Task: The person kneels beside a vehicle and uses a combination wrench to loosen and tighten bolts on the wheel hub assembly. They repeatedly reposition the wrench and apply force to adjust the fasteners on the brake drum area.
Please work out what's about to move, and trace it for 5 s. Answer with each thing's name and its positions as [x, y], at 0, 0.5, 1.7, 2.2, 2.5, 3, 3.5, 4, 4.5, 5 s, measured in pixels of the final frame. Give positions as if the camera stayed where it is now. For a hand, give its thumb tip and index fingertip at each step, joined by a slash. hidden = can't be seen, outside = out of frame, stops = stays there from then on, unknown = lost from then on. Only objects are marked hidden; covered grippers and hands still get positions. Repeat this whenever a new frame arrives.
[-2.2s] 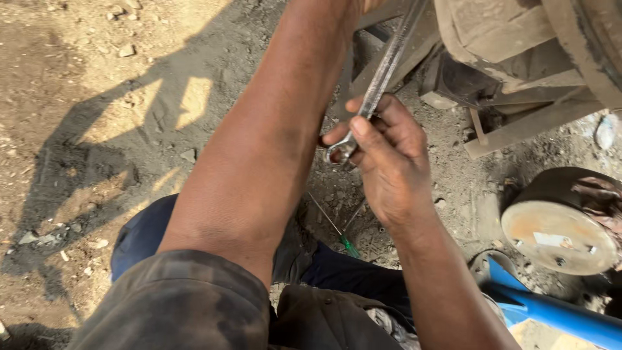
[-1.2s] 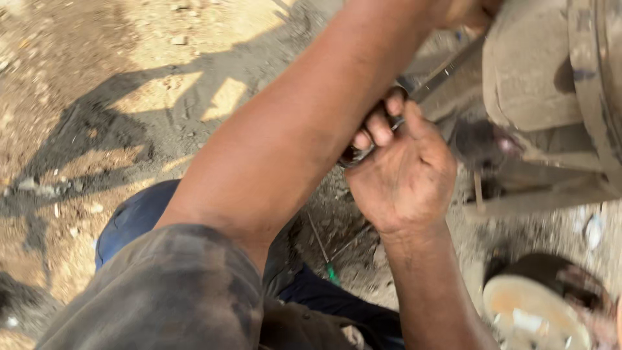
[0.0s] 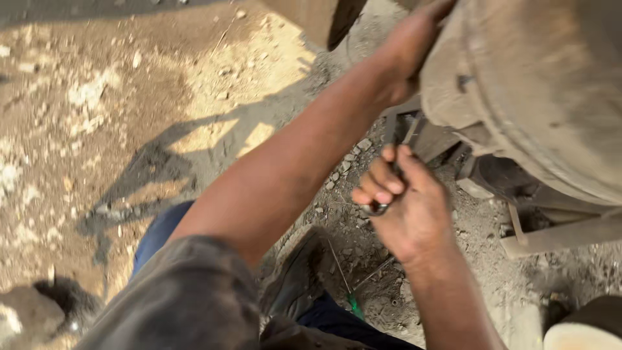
silver combination wrench: [409, 136] [392, 87] [393, 6] [390, 8] [388, 9] [384, 11] [391, 17] [390, 16] [374, 42] [362, 76]
left hand: outside/[489, 23] [379, 90]/[377, 93] outside unknown
right hand: [403, 151]/[392, 163] [383, 107]/[368, 102] [500, 75]/[475, 44] unknown

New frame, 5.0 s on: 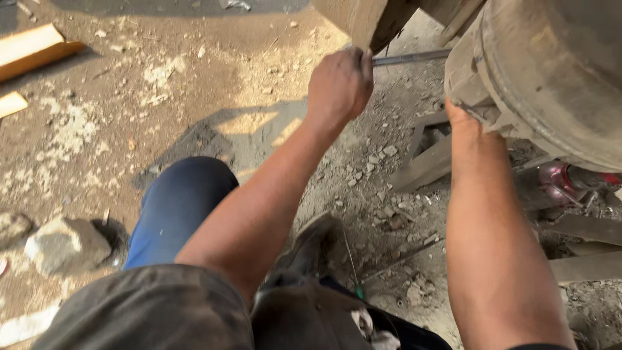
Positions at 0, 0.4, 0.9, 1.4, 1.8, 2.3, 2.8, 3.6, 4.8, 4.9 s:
silver combination wrench: [403, 59] [410, 50] [380, 78] [397, 54] [406, 49] [394, 65] [397, 69] [338, 108] [470, 302] [504, 280]
left hand: [370, 46]/[363, 61] [378, 45]/[364, 57] [340, 58]/[320, 83] [369, 10]/[353, 25] outside/[371, 14] [361, 55]/[330, 48] [363, 58]/[331, 46] [319, 106]/[290, 113] [507, 149]/[503, 152] [525, 136]/[524, 138]
right hand: [521, 51]/[500, 27] [521, 39]/[503, 16] [470, 90]/[455, 72] [473, 101]/[462, 92] [472, 105]/[464, 99] [479, 95]/[465, 88] [475, 98]/[462, 83] [403, 158]/[389, 144] [463, 320]/[463, 300] [491, 315]/[494, 288]

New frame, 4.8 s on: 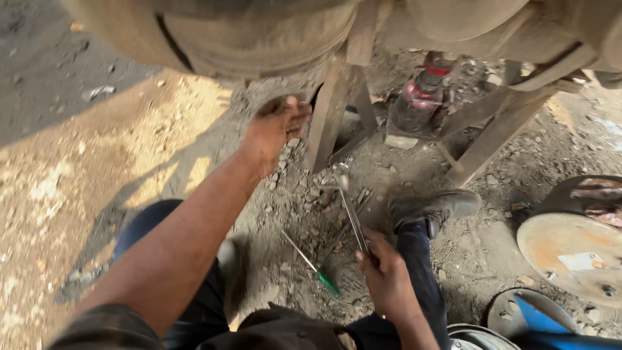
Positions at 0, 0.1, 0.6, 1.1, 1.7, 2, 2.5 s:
silver combination wrench: [358, 231] [356, 196] [312, 155] [356, 146] [361, 209] [398, 151] [348, 148]
left hand: [295, 99]/[305, 103] [292, 84]/[307, 85] [296, 87]/[309, 72] [301, 86]/[307, 72] [302, 89]/[312, 88] [294, 92]/[315, 94] [299, 90]/[316, 79]
right hand: [356, 248]/[356, 233] [357, 230]/[357, 207] [306, 193]/[320, 160] [380, 180]/[378, 156] [346, 222]/[344, 233] [372, 144]/[367, 151] [334, 123]/[331, 115]

